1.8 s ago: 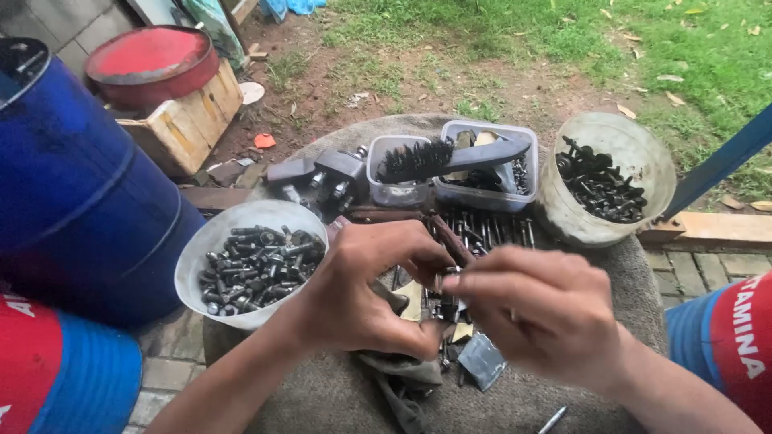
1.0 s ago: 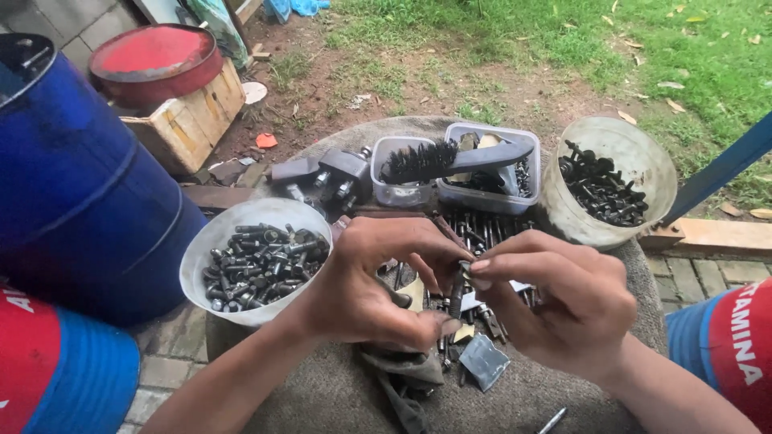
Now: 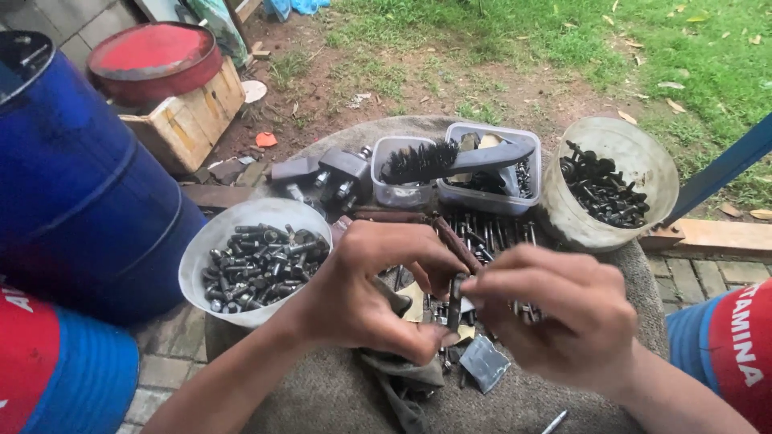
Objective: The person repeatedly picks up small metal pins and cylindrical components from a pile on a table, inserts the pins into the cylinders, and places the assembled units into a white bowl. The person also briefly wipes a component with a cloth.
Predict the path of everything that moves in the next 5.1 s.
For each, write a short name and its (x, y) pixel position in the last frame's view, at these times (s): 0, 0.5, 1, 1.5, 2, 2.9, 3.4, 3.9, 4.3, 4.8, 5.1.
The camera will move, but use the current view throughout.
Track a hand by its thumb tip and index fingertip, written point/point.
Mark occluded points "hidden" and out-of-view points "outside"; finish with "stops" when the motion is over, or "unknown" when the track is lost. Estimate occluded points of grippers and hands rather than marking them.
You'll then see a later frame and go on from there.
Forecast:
dark metal bolt: (455, 306) (458, 295) (464, 289) (458, 290) (450, 285) (450, 291) (451, 292) (451, 299) (452, 295) (450, 295) (455, 304)
left hand: (439, 327)/(465, 272) (445, 315)/(471, 263) (453, 318)/(468, 250) (452, 316)/(458, 255) (436, 306)/(454, 256) (439, 316)/(451, 267) (440, 319)/(453, 270) (442, 323)/(468, 269) (445, 322)/(457, 274) (440, 318)/(455, 270) (445, 331)/(454, 283)
right hand: (476, 294)/(464, 289) (481, 280)/(473, 276) (461, 308)/(480, 319) (480, 293)/(465, 288) (455, 280)/(452, 268) (458, 279)/(462, 273) (463, 282)/(464, 272) (458, 300)/(468, 292) (463, 286)/(462, 275) (459, 295)/(454, 279) (472, 291)/(461, 274)

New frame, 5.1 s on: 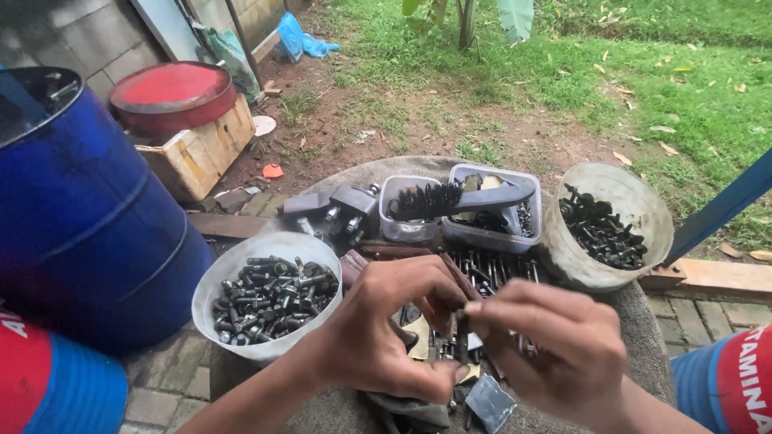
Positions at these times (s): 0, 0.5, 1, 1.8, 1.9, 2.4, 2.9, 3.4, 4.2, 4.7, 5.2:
dark metal bolt: (462, 339) (461, 334) (460, 337) (461, 345) (461, 344) (456, 314) (453, 308) (458, 312) (453, 324) (465, 331) (466, 331)
left hand: (452, 365)/(462, 318) (453, 364)/(463, 311) (452, 363)/(464, 312) (452, 372)/(465, 318) (453, 367)/(464, 319) (449, 338)/(461, 290) (443, 326)/(459, 281) (446, 331)/(463, 286) (444, 344)/(459, 296) (454, 351)/(468, 301) (450, 351)/(461, 305)
right hand: (478, 326)/(468, 309) (480, 318)/(467, 309) (472, 330)/(465, 313) (479, 326)/(473, 315) (479, 326)/(471, 314) (476, 306)/(464, 296) (467, 306)/(461, 299) (476, 298)/(465, 291) (460, 330)/(450, 323) (464, 323)/(482, 311) (462, 326)/(488, 311)

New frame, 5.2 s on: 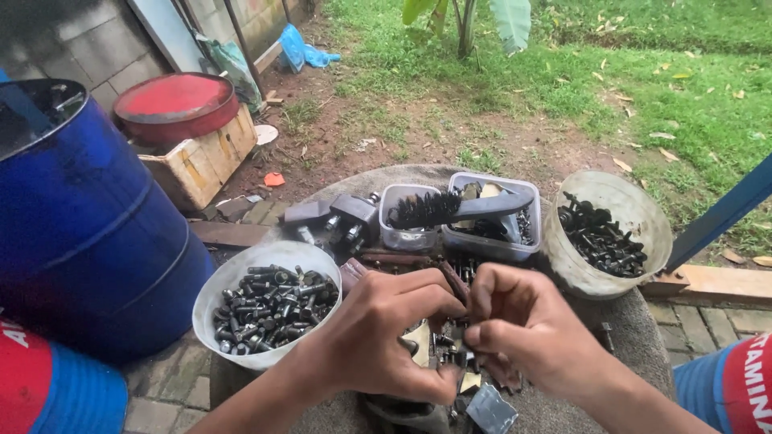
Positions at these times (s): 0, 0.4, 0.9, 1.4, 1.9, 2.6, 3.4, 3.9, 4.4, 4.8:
left hand: (445, 363)/(456, 316) (453, 364)/(466, 316) (453, 372)/(464, 320) (457, 373)/(467, 322) (451, 368)/(458, 317) (448, 377)/(462, 330) (455, 382)/(471, 330) (460, 385)/(470, 325) (455, 378)/(467, 322) (456, 373)/(466, 315)
right hand: (458, 337)/(484, 322) (466, 338)/(489, 316) (461, 358)/(485, 335) (465, 346)/(487, 342) (462, 329)/(490, 313) (459, 352)/(483, 363) (479, 341)/(505, 342) (479, 338)/(497, 342) (478, 327)/(480, 295) (477, 321)/(471, 312)

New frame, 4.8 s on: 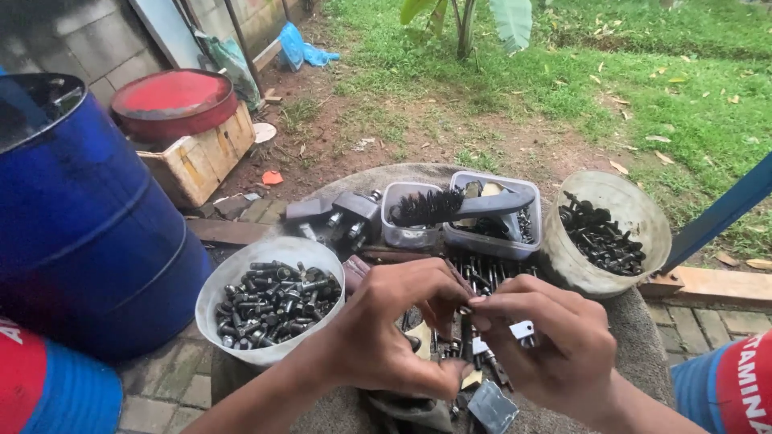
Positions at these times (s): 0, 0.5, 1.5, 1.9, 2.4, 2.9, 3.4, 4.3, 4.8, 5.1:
dark metal bolt: (467, 336) (466, 333) (464, 345) (460, 338) (467, 339) (468, 344) (468, 337) (468, 339) (462, 328) (456, 314)
left hand: (461, 364)/(470, 307) (457, 357)/(469, 307) (457, 369)/(474, 318) (448, 360)/(470, 310) (460, 361)/(477, 310) (464, 371)/(470, 324) (465, 364)/(475, 314) (458, 364)/(474, 315) (444, 352)/(461, 311) (448, 336)/(453, 293)
right hand: (480, 314)/(475, 306) (478, 315)/(468, 304) (468, 345)/(465, 330) (472, 339)/(462, 330) (469, 338)/(464, 335) (481, 316)/(469, 317) (482, 316)/(472, 311) (481, 318)/(470, 313) (498, 311)/(481, 301) (464, 325)/(460, 327)

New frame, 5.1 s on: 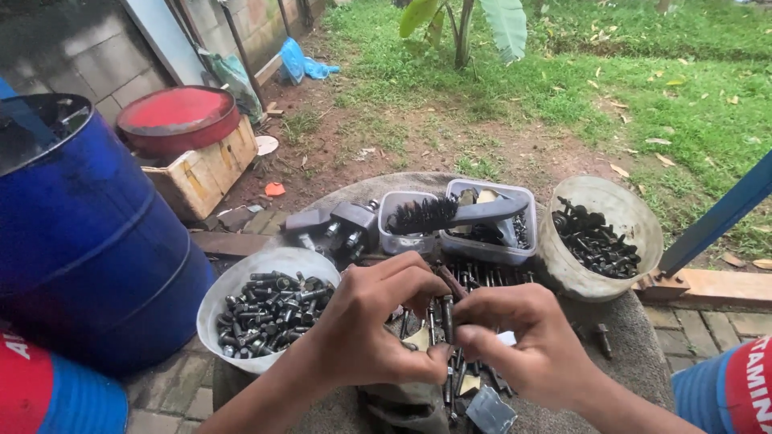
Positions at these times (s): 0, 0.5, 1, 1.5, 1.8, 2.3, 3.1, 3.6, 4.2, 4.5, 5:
dark metal bolt: (448, 321) (459, 324) (456, 338) (455, 346) (454, 345) (453, 346) (460, 353) (457, 354) (461, 355) (457, 351) (448, 322)
left hand: (439, 343)/(443, 300) (442, 351)/(460, 297) (444, 365)/(456, 318) (443, 371)/(449, 330) (443, 371)/(450, 333) (437, 372)/(446, 325) (448, 383)/(456, 333) (449, 382)/(452, 333) (450, 384)/(462, 331) (443, 377)/(458, 329) (441, 342)/(449, 303)
right hand: (455, 331)/(453, 334) (463, 334)/(464, 354) (463, 340)/(464, 336) (465, 347)/(458, 337) (470, 335)/(462, 327) (458, 348)/(454, 351) (479, 338)/(478, 331) (464, 355)/(474, 349) (477, 336)/(472, 332) (462, 350)/(461, 353) (461, 325)/(445, 326)

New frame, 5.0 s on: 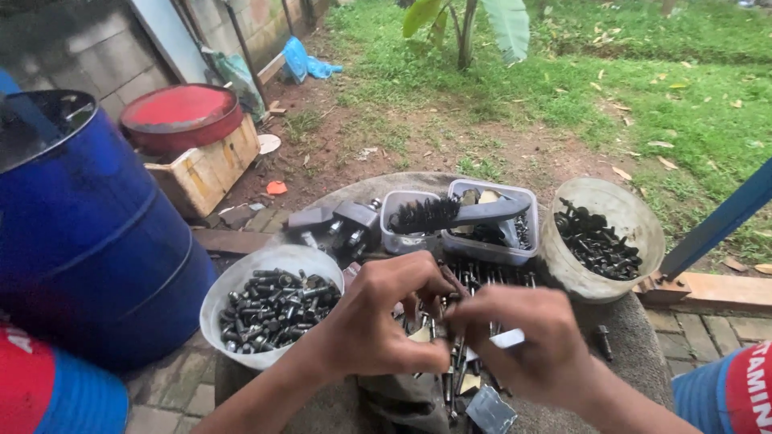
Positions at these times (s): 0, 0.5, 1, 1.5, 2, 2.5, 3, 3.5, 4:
dark metal bolt: (451, 321) (459, 327) (461, 334) (464, 333) (462, 333) (457, 338) (455, 340) stops
left hand: (444, 340)/(452, 302) (446, 354)/(446, 321) (445, 354)/(443, 324) (447, 355)/(440, 323) (447, 357)/(445, 318) (440, 362)/(447, 318) (441, 361)/(437, 326) (436, 365)/(440, 324) (438, 363)/(443, 320)
right hand: (464, 324)/(448, 325) (460, 321)/(460, 311) (459, 331)/(469, 316) (465, 320)/(484, 308) (463, 333)/(480, 324) (467, 339)/(459, 329) (480, 334)/(460, 323) (478, 342)/(460, 333) (466, 349)/(460, 345)

